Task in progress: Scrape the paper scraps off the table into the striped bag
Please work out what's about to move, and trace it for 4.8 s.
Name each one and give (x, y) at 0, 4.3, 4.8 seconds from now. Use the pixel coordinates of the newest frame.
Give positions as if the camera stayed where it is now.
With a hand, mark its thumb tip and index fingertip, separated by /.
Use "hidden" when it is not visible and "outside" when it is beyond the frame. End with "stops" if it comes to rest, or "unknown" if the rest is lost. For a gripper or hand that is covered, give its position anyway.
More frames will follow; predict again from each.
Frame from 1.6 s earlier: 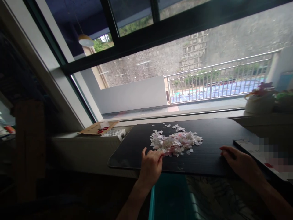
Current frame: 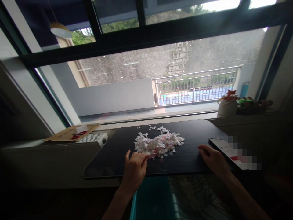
smartphone: (230, 153) (183, 141) hidden
clear pink plastic protractor: (153, 153) (127, 160) (135, 157)
left hand: (146, 159)/(151, 158) (168, 138)/(168, 132) (136, 160)/(135, 152)
right hand: (202, 150)/(198, 148) (183, 150)/(188, 138) unknown

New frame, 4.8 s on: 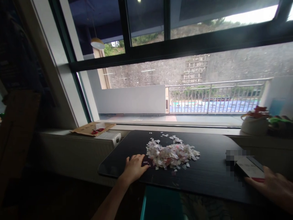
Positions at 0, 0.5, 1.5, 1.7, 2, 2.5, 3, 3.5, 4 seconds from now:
clear pink plastic protractor: (146, 162) (145, 163) (179, 167) (178, 169) (175, 176) (175, 173) (172, 180) (187, 166) (185, 164)
left hand: (146, 165)/(146, 157) (143, 163)/(145, 160) (145, 159)/(146, 153) (145, 159)/(146, 151) (145, 160)/(146, 151) (145, 159)/(146, 153) (145, 159)/(147, 154) (145, 159)/(147, 156) (163, 167)/(171, 164)

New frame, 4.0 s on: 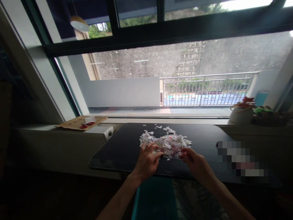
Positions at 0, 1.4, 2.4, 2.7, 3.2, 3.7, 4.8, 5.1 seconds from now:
clear pink plastic protractor: (178, 153) (181, 155) (170, 161) (168, 160) (180, 157) (184, 161) (168, 163) (165, 162)
left hand: (156, 157)/(164, 154) (159, 161)/(168, 159) (145, 160)/(153, 157) (143, 155)/(149, 153) (144, 156)/(148, 155) stops
right hand: (183, 155)/(179, 152) (188, 155)/(184, 153) (176, 158)/(173, 156) (176, 158)/(172, 156) (187, 158)/(184, 155) (193, 161)/(188, 158) (175, 161)/(172, 158) (172, 160)/(168, 158)

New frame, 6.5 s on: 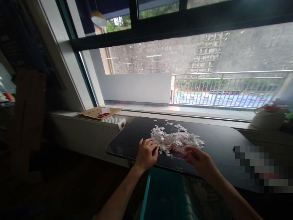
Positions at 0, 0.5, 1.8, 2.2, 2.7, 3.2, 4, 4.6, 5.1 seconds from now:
clear pink plastic protractor: (179, 153) (178, 155) (175, 161) (173, 163) (177, 154) (213, 172) (210, 170) (207, 168) (201, 150)
left hand: (157, 150)/(159, 149) (156, 150)/(158, 149) (157, 150)/(159, 149) (156, 150)/(159, 148) (156, 150)/(159, 149) (156, 149)/(158, 148) (159, 148)/(160, 146) (206, 215)/(206, 208) (174, 157)/(177, 155)
right hand: (186, 155)/(183, 153) (184, 156)/(183, 153) (180, 159)/(179, 157) (180, 161)/(178, 159) (184, 154)/(180, 151) (222, 174)/(216, 170) (218, 170)/(215, 167) (215, 168)/(212, 165) (210, 153)/(205, 149)

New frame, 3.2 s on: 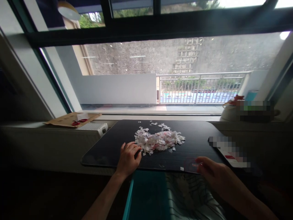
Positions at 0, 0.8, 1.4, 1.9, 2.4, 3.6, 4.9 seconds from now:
clear pink plastic protractor: (191, 164) (189, 163) (187, 162) (182, 146) (187, 151) (189, 165) (184, 149)
left hand: (140, 152)/(142, 150) (142, 150)/(144, 148) (185, 207)/(185, 200) (156, 158)/(159, 155) (145, 148)/(148, 144) (146, 151)/(148, 145) (146, 151)/(148, 143)
right hand: (198, 165)/(195, 163) (196, 162)/(194, 159) (193, 161)/(191, 159) (189, 147)/(185, 145) (194, 151)/(191, 149) (193, 164)/(192, 162) (186, 150)/(185, 150)

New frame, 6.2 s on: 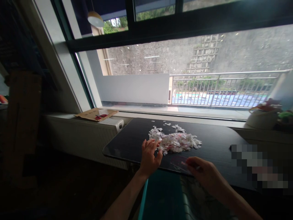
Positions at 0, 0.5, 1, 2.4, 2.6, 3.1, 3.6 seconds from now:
clear pink plastic protractor: (180, 166) (198, 142) (198, 150) (210, 166) (212, 165) (211, 172) (208, 163)
right hand: (188, 164)/(185, 164) (201, 143)/(196, 141) (205, 153)/(199, 151) (219, 168)/(214, 164) (220, 167)/(215, 164) (221, 173)/(216, 173) (214, 162)/(210, 160)

